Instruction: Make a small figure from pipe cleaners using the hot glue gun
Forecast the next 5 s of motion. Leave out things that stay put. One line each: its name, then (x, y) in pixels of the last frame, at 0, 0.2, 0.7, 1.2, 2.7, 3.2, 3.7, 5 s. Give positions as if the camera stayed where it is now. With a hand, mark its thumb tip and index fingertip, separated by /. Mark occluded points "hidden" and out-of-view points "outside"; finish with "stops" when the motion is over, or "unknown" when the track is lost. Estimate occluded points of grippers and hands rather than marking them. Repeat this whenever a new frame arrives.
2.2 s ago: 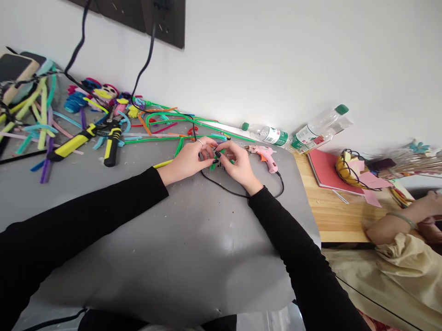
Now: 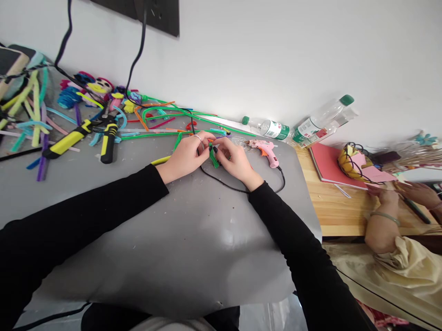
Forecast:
pink hot glue gun: (266, 149) (266, 149) (266, 149) (266, 149) (266, 149) (266, 149) (270, 149) (240, 146)
right hand: (219, 151)/(212, 147) (218, 151)/(212, 147) (219, 152)/(213, 149) (221, 154)/(212, 151) (260, 142)/(266, 136) (303, 138)/(300, 146) (271, 161)/(275, 164) (242, 158)/(243, 153)

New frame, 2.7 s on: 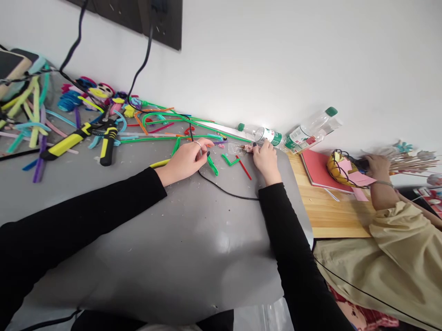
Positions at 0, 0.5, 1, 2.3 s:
pink hot glue gun: (254, 148) (254, 148) (264, 154) (236, 150)
right hand: (255, 147)/(260, 142) (294, 144)/(292, 152) (266, 166)/(269, 168) (238, 162)/(239, 157)

